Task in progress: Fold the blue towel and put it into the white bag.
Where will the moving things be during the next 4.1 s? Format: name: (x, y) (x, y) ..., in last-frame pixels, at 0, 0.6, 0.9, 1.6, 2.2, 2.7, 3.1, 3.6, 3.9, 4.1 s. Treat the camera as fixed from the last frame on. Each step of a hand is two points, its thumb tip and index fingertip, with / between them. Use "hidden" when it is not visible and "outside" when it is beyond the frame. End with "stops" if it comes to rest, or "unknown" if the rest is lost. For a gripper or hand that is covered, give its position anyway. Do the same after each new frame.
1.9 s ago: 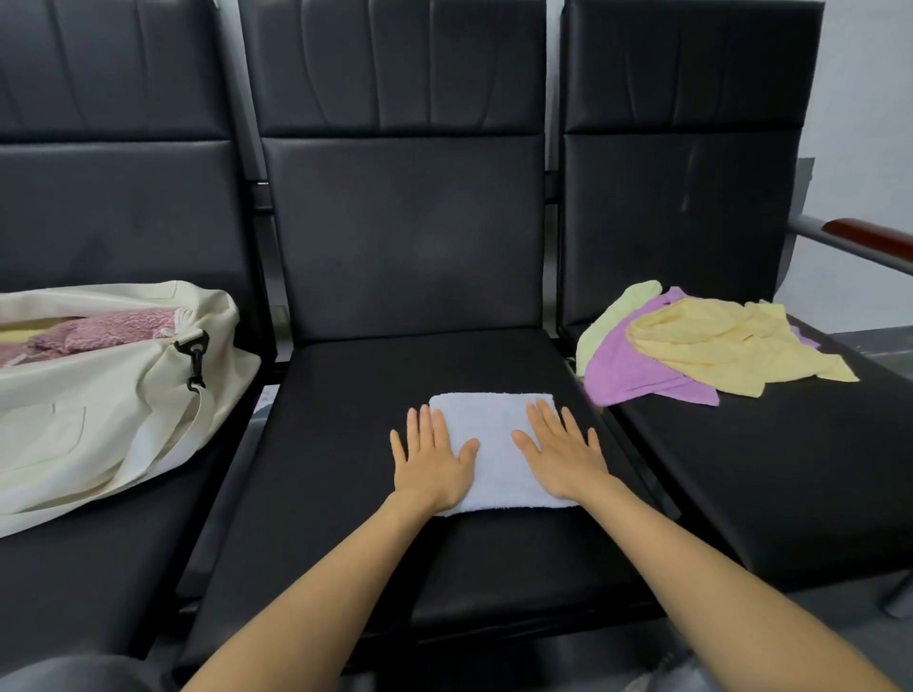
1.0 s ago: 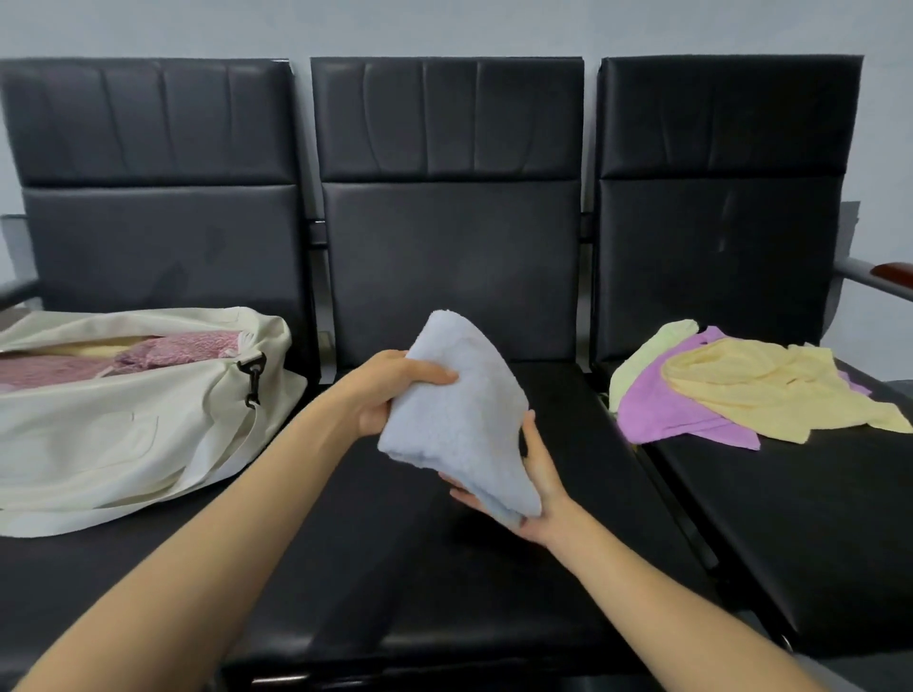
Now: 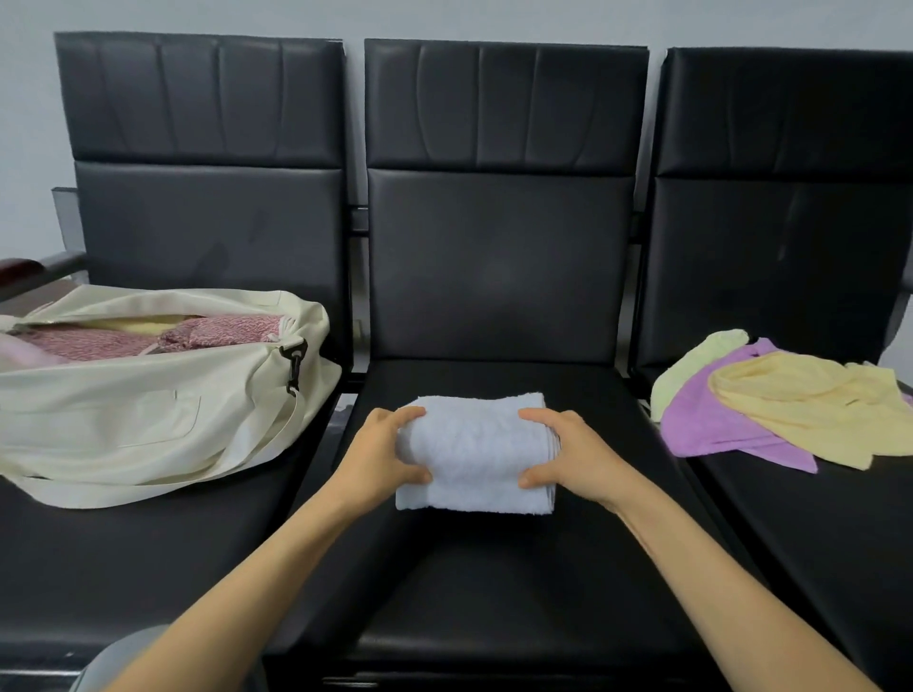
light blue towel: (476, 454) (483, 448) (477, 473) (221, 288) (149, 340) (129, 340) (149, 340) (171, 347) (191, 356) (189, 348)
left hand: (429, 468)/(425, 405) (432, 417)/(432, 427) (434, 470)/(404, 415) (176, 288)/(164, 270) (115, 373)/(108, 340) (78, 364)/(89, 336) (102, 375)/(123, 374) (157, 356)/(129, 368) (190, 366)/(159, 368) (171, 357)/(151, 347)
right hand: (518, 483)/(517, 413) (532, 421)/(520, 413) (518, 464)/(522, 406) (277, 288)/(288, 255) (222, 350)/(203, 321) (227, 388)/(211, 349) (196, 365)/(206, 361) (243, 352)/(258, 344) (260, 346)/(257, 349) (256, 342)/(254, 337)

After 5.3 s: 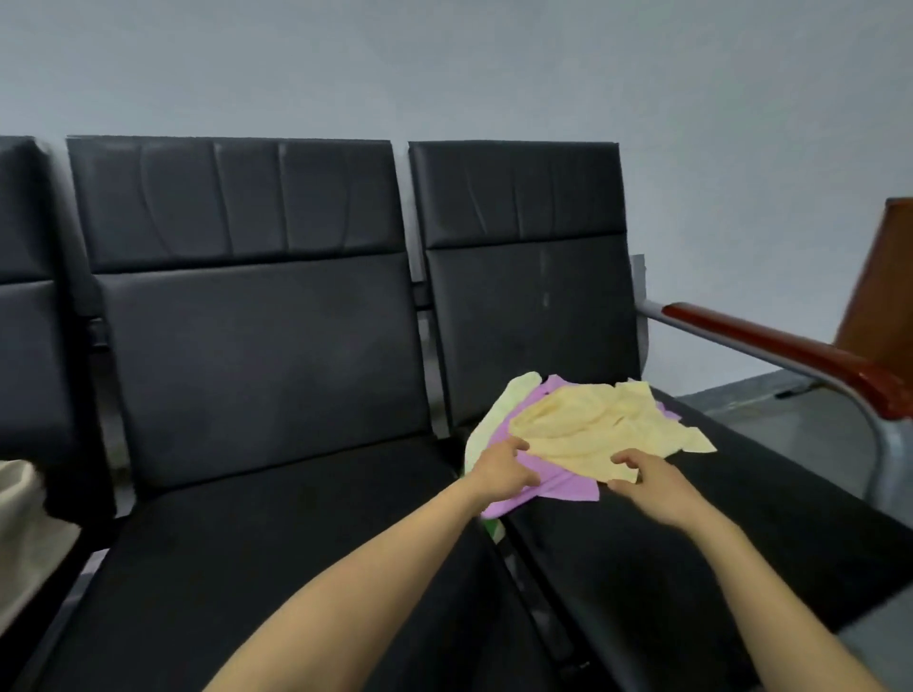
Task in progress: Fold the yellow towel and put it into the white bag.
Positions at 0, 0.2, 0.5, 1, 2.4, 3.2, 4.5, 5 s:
yellow towel: (602, 425) (602, 425) (602, 420) (528, 468) (152, 622) outside (234, 674) outside
left hand: (533, 478)/(524, 443) (539, 482)/(534, 459) (538, 484)/(535, 466) (523, 448)/(498, 431) (6, 605)/(15, 585) (112, 597)/(136, 555) outside outside
right hand: (607, 483)/(609, 459) (591, 470)/(596, 438) (597, 444)/(595, 444) (533, 387)/(522, 393) (271, 413)/(280, 409) (121, 647)/(121, 513) (286, 651)/(284, 645) outside/(299, 683)

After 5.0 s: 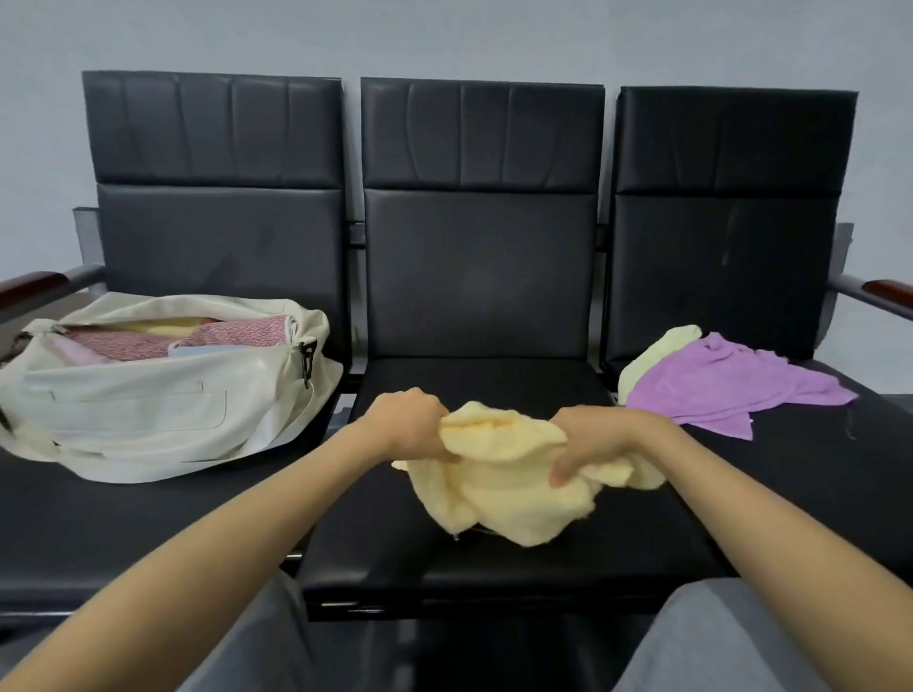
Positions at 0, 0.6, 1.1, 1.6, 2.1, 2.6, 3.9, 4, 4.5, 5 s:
yellow towel: (506, 471) (489, 463) (480, 397) (484, 474) (481, 421) (502, 469) (480, 471) stops
left hand: (463, 446)/(442, 442) (456, 418)/(446, 421) (400, 367)/(412, 353) (442, 503)/(436, 488) (455, 396)/(457, 379) (407, 387)/(405, 380) (420, 458)/(410, 454) (419, 450)/(395, 460) (416, 452)/(401, 461) (398, 398)/(394, 408)
right hand: (544, 482)/(535, 465) (524, 467)/(507, 449) (532, 357)/(514, 339) (506, 503)/(505, 501) (511, 390)/(502, 379) (557, 406)/(548, 395) (539, 475)/(536, 456) (538, 458)/(541, 436) (556, 469)/(572, 473) (586, 413)/(580, 413)

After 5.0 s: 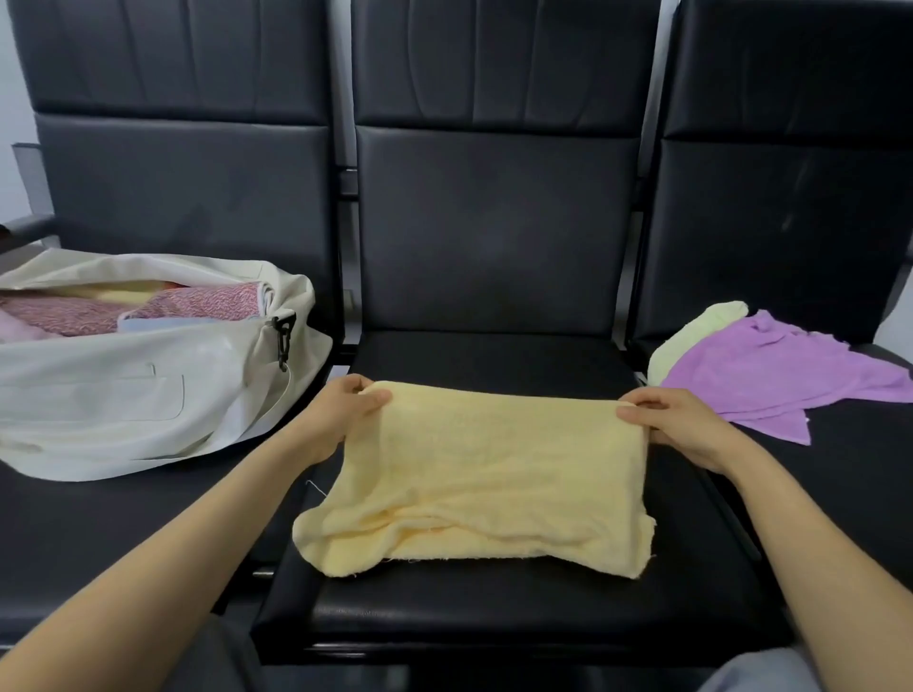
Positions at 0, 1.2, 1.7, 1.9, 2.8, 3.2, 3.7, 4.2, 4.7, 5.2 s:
yellow towel: (492, 478) (489, 487) (487, 389) (488, 308) (501, 302) (497, 424) (497, 502) (486, 493) (483, 481) (488, 482)
left hand: (390, 389)/(385, 400) (373, 423)/(383, 424) (299, 228)/(336, 222) (278, 199)/(310, 195) (303, 142)/(310, 152) (332, 342)/(332, 354) (365, 409)/(363, 422) (380, 447)/(349, 433) (368, 416)/(341, 404) (396, 442)/(394, 392)
right hand: (618, 412)/(609, 412) (612, 429)/(612, 429) (720, 240)/(721, 247) (746, 183)/(738, 204) (733, 186)/(715, 202) (681, 340)/(680, 363) (632, 421)/(633, 414) (596, 428)/(600, 424) (568, 420)/(566, 392) (490, 480)/(491, 439)

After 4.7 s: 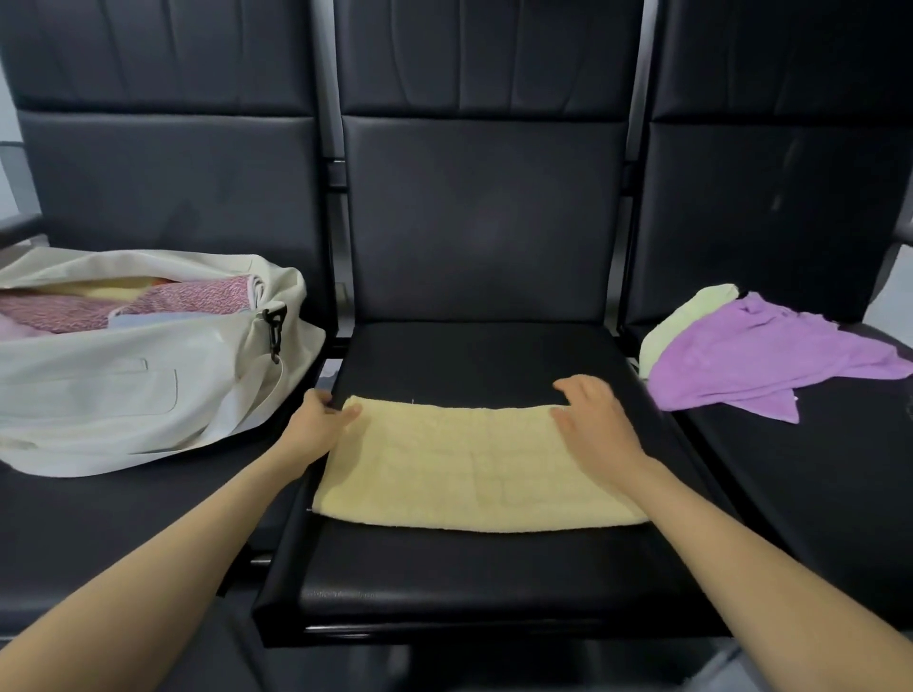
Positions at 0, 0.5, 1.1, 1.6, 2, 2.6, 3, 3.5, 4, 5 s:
yellow towel: (478, 467) (481, 466) (563, 473) (564, 469) (560, 470) (560, 470) (562, 457) (522, 392) (480, 442) (483, 412)
left hand: (362, 405)/(335, 395) (389, 429)/(386, 381) (598, 412)/(573, 384) (524, 437)/(513, 448) (535, 454)/(513, 419) (532, 452)/(475, 429) (556, 412)/(547, 412) (510, 331)/(504, 347) (437, 451)/(440, 401) (430, 426)/(416, 408)
right hand: (560, 404)/(558, 377) (483, 464)/(484, 425) (605, 396)/(581, 426) (602, 443)/(608, 404) (549, 442)/(539, 410) (593, 440)/(626, 425) (591, 432)/(622, 431) (605, 377)/(533, 396) (517, 451)/(509, 386) (530, 414)/(523, 389)

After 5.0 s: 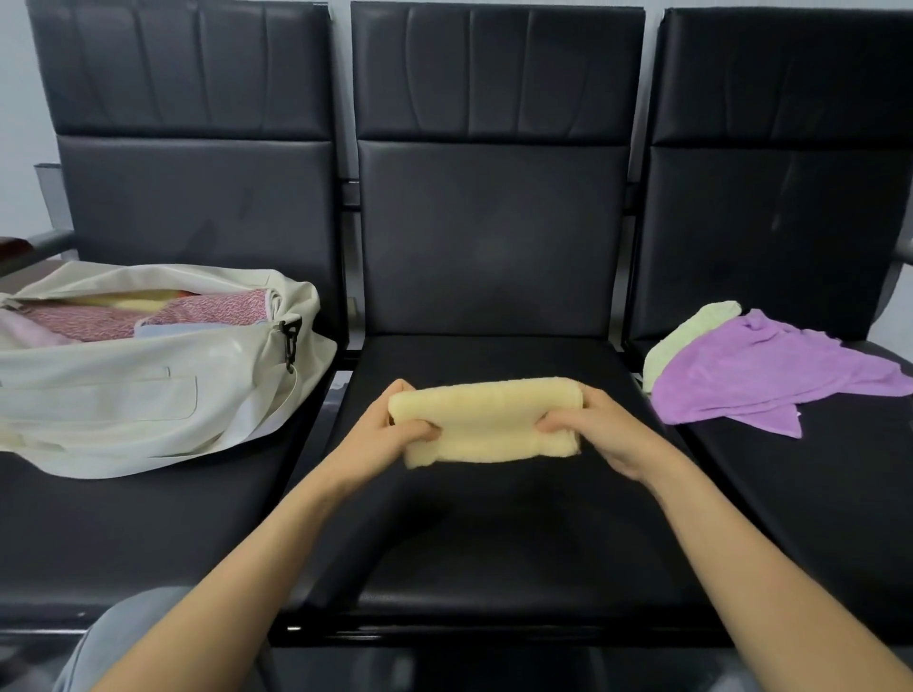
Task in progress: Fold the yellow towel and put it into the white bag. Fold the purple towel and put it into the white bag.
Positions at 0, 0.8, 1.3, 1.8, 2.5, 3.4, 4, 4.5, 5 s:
yellow towel: (488, 421) (428, 410) (155, 268) (106, 295) (98, 282) (107, 280) (88, 278) (88, 278) hidden
left hand: (436, 433)/(424, 416) (378, 420)/(397, 392) (104, 277)/(133, 264) (72, 295)/(78, 296) (80, 300)/(79, 297) (110, 301)/(82, 278) (125, 315)/(130, 328) (347, 278)/(355, 265) (686, 402)/(683, 374)
right hand: (534, 422)/(526, 399) (483, 411)/(460, 398) (217, 263)/(201, 253) (166, 286)/(156, 287) (156, 289)/(160, 285) (154, 315)/(130, 292) (156, 322)/(161, 327) (437, 279)/(428, 265) (768, 414)/(762, 398)

